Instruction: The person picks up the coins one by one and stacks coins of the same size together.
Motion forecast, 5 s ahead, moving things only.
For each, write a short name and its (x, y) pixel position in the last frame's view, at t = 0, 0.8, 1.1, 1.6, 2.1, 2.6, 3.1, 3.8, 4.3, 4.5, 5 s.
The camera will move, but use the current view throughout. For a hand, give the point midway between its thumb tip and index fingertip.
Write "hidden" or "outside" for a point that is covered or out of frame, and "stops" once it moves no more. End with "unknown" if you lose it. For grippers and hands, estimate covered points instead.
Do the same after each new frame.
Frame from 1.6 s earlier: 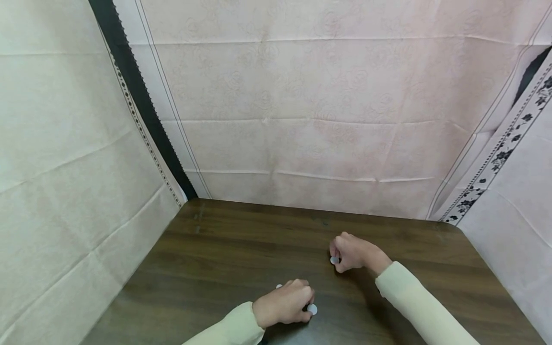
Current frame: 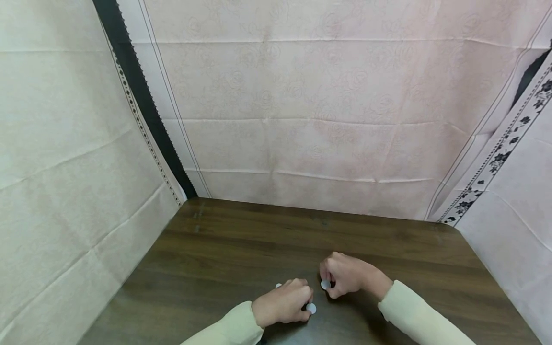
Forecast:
small silver coin: (325, 285) (322, 299) (320, 302) (318, 304) (316, 306) (314, 307) stops
right hand: (325, 287) (322, 302) (320, 305) (317, 307) (316, 308) stops

